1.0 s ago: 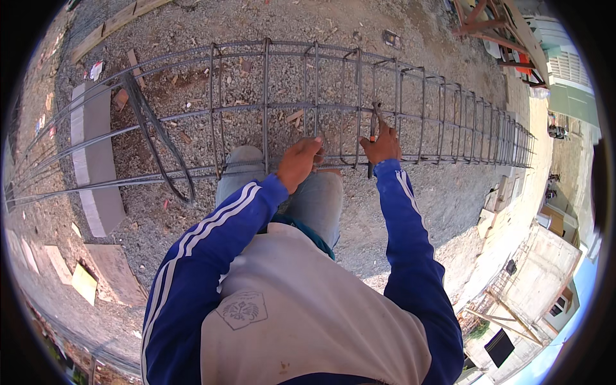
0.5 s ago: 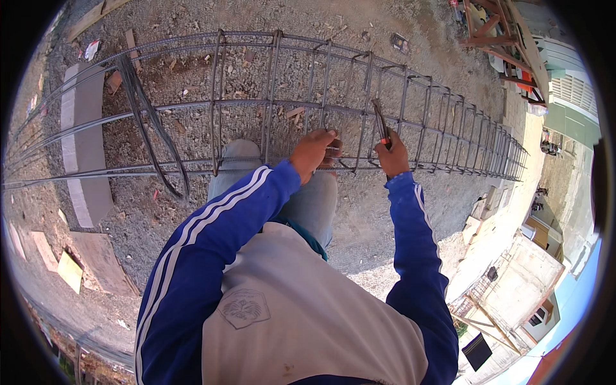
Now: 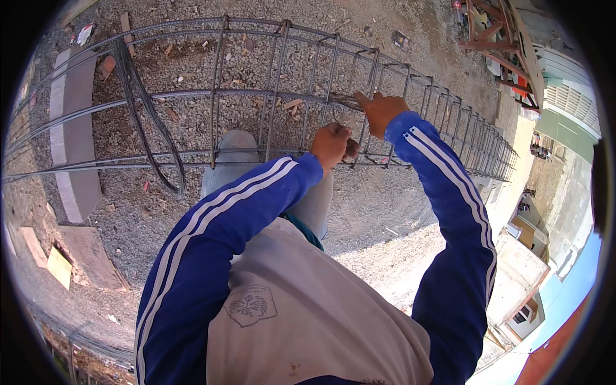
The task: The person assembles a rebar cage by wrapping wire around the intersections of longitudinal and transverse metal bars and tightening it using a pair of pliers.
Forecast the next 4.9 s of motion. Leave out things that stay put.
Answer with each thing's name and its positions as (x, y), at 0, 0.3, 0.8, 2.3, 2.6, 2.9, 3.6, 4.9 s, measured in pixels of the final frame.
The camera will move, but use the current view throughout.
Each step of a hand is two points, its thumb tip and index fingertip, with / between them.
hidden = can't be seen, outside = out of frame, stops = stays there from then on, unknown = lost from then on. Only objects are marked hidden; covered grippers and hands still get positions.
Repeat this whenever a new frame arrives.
pliers with black and orange handles: (354, 104) (355, 104) (347, 115) (364, 119) (372, 136) (370, 129) (374, 120) (309, 223)
looped bundle of tie wire: (146, 116) (146, 116) (146, 116) (146, 116) (146, 116) (146, 116) (146, 116) (159, 101)
left hand: (348, 128)/(351, 138) (349, 130)/(351, 138) (348, 122)/(355, 134) (357, 108)/(356, 121) (356, 102)/(359, 112) (352, 95)/(357, 103) (352, 93)/(365, 107) (187, 106)/(159, 104)
right hand: (380, 125)/(360, 94) (380, 124)/(359, 94) (366, 138)/(369, 129) (384, 132)/(381, 117) (373, 151)/(378, 155) (383, 148)/(390, 144) (380, 137)/(386, 133) (298, 234)/(293, 235)

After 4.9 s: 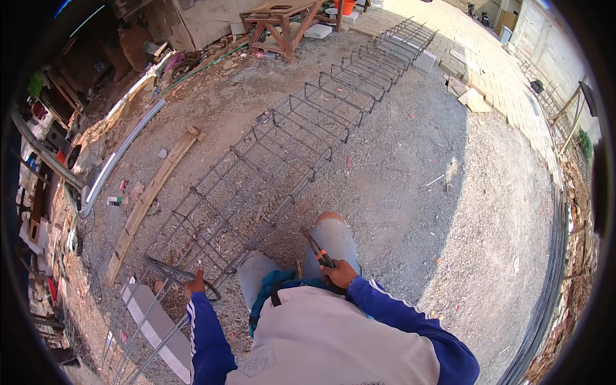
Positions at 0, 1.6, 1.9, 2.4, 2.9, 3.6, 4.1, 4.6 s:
pliers with black and orange handles: (321, 254) (329, 268) (332, 270) stops
looped bundle of tie wire: (183, 277) (230, 325) (227, 320) hidden hidden (228, 312) stops
left hand: (201, 269)/(191, 283) (215, 323)/(214, 329) (220, 315)/(220, 323) (230, 305)/(230, 307) (240, 309)/(239, 310) (235, 312)/(234, 313) (232, 315)/(230, 318) (228, 316)/(222, 314)
right hand: (321, 269)/(324, 274) (328, 283)/(328, 286) (331, 285)/(329, 288) (333, 285)/(330, 287) (334, 283)/(330, 287) (338, 284)/(333, 289) stops

